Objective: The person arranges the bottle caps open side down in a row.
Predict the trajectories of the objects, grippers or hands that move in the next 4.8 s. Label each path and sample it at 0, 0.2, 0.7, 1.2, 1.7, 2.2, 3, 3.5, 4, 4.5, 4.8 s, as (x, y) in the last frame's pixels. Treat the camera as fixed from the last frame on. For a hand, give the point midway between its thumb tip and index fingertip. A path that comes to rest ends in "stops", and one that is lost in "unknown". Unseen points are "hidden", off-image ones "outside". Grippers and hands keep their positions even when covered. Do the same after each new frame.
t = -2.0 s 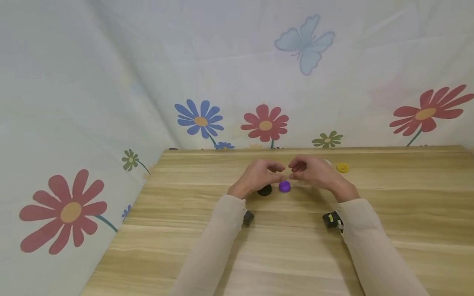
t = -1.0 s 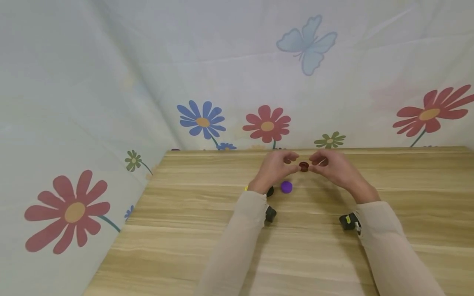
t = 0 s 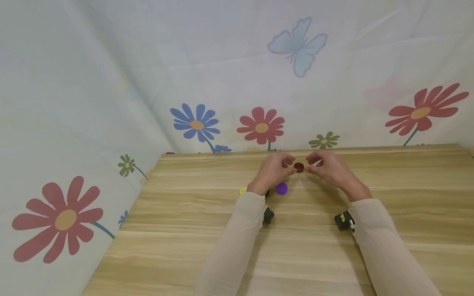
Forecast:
right hand: (299, 164) (297, 166) (294, 168) (295, 170) (295, 172) (294, 173) (294, 168) stops

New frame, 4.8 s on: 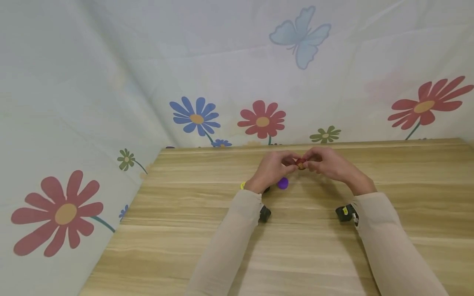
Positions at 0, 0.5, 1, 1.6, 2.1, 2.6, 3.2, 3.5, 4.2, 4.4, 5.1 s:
brown bottle cap: (301, 163) (300, 164) (300, 166) (301, 171) (300, 175) (300, 177) (301, 178) (301, 179) stops
left hand: (293, 163) (294, 163) (294, 168) (294, 172) (294, 176) (294, 178) (294, 179) (294, 180) (293, 182) (293, 181) (295, 174)
right hand: (297, 163) (297, 161) (297, 166) (297, 172) (297, 176) (297, 178) (297, 179) (297, 180) (297, 181) (297, 180) (298, 176)

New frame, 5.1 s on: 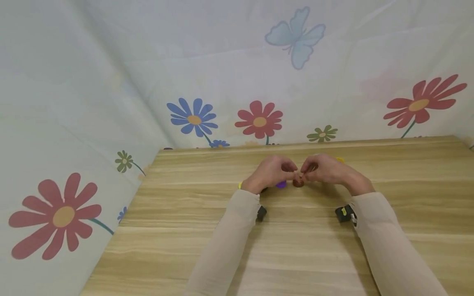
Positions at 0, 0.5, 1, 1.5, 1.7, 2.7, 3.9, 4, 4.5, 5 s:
left hand: (292, 173) (294, 161) (304, 157) (309, 158) (310, 159) (307, 164) (306, 164) (305, 164) (305, 159) (307, 160)
right hand: (296, 175) (302, 161) (311, 157) (316, 156) (314, 160) (311, 166) (312, 160) stops

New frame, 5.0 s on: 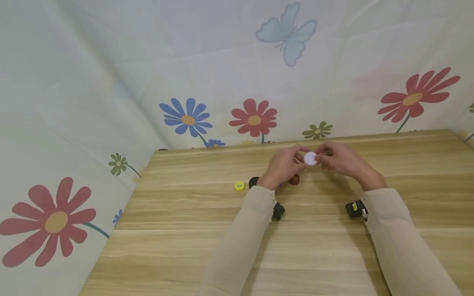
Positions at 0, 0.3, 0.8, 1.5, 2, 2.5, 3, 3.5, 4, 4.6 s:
white bottle cap: (310, 159) (310, 160) (311, 163) (312, 169) (313, 172) (313, 174) stops
left hand: (303, 158) (302, 159) (304, 165) (305, 170) (305, 172) stops
right hand: (309, 156) (309, 157) (308, 163) (309, 171) (308, 173) (309, 175) stops

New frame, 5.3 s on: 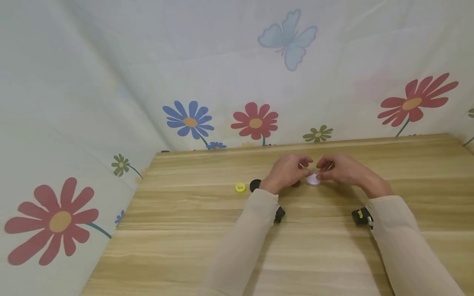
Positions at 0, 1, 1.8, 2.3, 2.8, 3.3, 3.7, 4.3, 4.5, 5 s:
left hand: (306, 166) (322, 159) (321, 164) stops
right hand: (310, 172) (329, 159) (327, 165) (327, 167) (328, 163) (327, 162) (327, 161) (329, 159) (329, 160) (328, 165)

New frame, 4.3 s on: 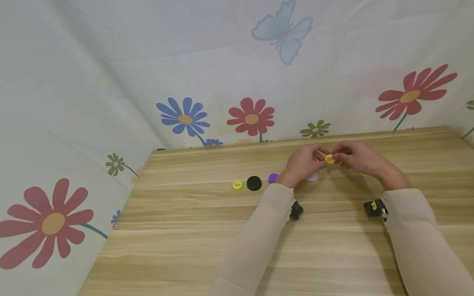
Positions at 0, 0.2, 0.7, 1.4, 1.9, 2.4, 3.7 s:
golden yellow bottle cap: (330, 159) (329, 159) (329, 160) (329, 168) (329, 172) stops
left hand: (320, 158) (320, 160) (320, 161) (320, 168) stops
right hand: (327, 155) (326, 156) (325, 161) (325, 169) (324, 173) stops

